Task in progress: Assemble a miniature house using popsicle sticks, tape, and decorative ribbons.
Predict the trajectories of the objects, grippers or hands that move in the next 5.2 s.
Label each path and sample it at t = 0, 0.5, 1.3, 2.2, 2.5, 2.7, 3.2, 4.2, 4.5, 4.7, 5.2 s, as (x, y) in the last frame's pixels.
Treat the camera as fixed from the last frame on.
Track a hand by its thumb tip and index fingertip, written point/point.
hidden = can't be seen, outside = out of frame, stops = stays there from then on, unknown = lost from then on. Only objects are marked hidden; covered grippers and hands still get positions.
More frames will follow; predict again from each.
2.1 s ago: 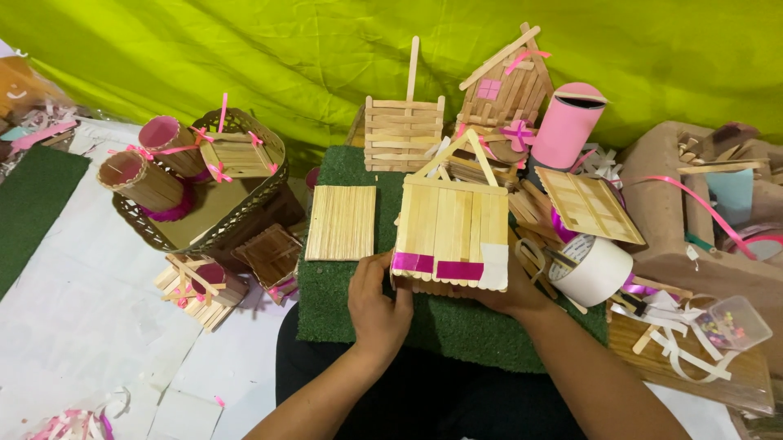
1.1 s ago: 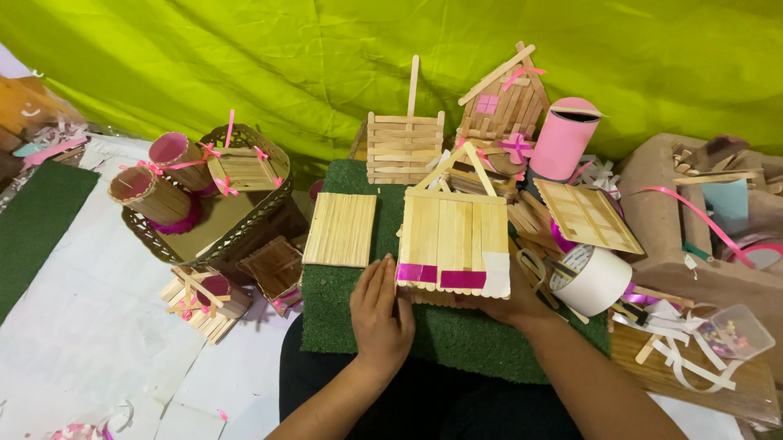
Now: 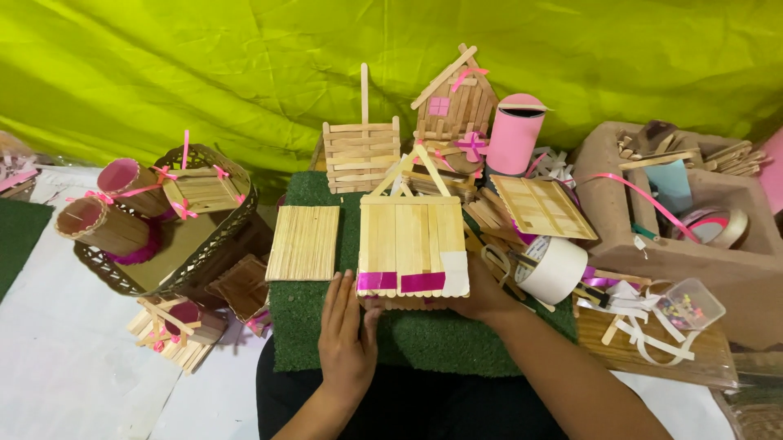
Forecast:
popsicle stick house with magenta ribbon roof trim: (412, 243) (408, 240) (396, 235) (399, 229) (398, 227) (397, 226) (393, 224) (393, 222) (396, 223) (397, 224) (406, 225)
white tape backing strip: (455, 273) (455, 273) (455, 273) (455, 273) (455, 273) (448, 239) (450, 241) (451, 247) (444, 240) (445, 233) (443, 217)
left hand: (376, 311)/(356, 283) (478, 309)/(466, 260) (459, 295)/(459, 278) (466, 276)/(454, 258) (461, 264)/(454, 263) (459, 259)/(454, 256) (446, 242)/(444, 245) (452, 243)/(448, 244) (441, 234)/(437, 237) (443, 223)/(435, 226) (443, 195)/(432, 200)
right hand: (421, 305)/(422, 260) (424, 302)/(424, 257) (447, 302)/(446, 271) (448, 304)/(445, 278) (447, 304)/(445, 279) (448, 304)/(446, 280) (448, 304)/(445, 282) (435, 288)/(433, 270) (421, 274)/(418, 257) (419, 273)/(417, 257) (417, 268)/(426, 266)

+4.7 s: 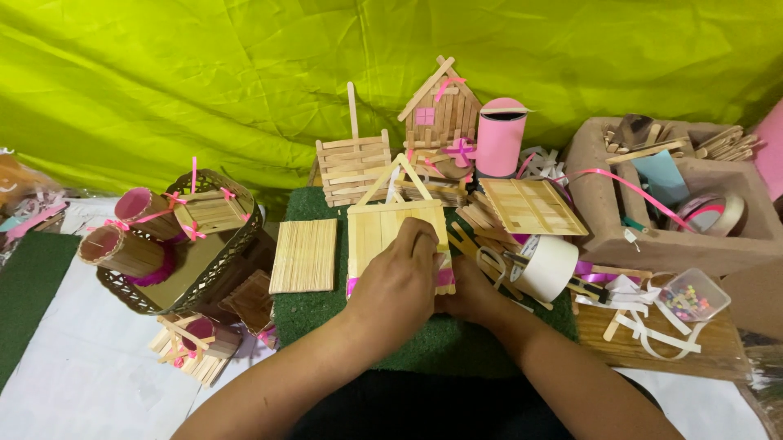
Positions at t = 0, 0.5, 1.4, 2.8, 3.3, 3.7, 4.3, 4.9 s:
popsicle stick house with magenta ribbon roof trim: (399, 247) (405, 253) (400, 258) (384, 291) (388, 291) (388, 287) stops
white tape backing strip: (440, 260) (438, 243) (448, 382) (466, 363) (467, 359) (467, 359) (486, 366) (525, 327)
left hand: (437, 252)/(430, 254) (435, 224)/(426, 228) (434, 364)/(438, 360) (450, 340)/(440, 357) (450, 339)/(449, 349) (451, 338)/(448, 351) (471, 358)/(477, 344) (481, 362)/(483, 345)
right hand: (423, 297)/(420, 280) (418, 295)/(427, 292) (423, 312)/(425, 278) (473, 291)/(447, 267) (447, 267)/(433, 266) (439, 270)/(442, 266) (500, 281)/(488, 268) (534, 323)/(516, 318)

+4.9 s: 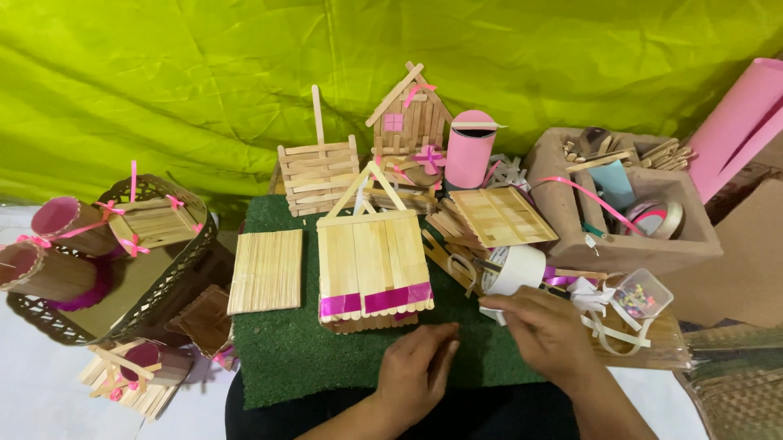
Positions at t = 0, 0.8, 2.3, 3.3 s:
white tape backing strip: (493, 312) (548, 223) (558, 220) (558, 220)
left hand: (455, 346)/(456, 330) (474, 340)/(468, 323) (473, 347)/(461, 351) (479, 347)/(465, 351)
right hand: (503, 305)/(487, 301) (509, 251)/(511, 230) (451, 273)/(460, 210) (450, 247)/(449, 235)

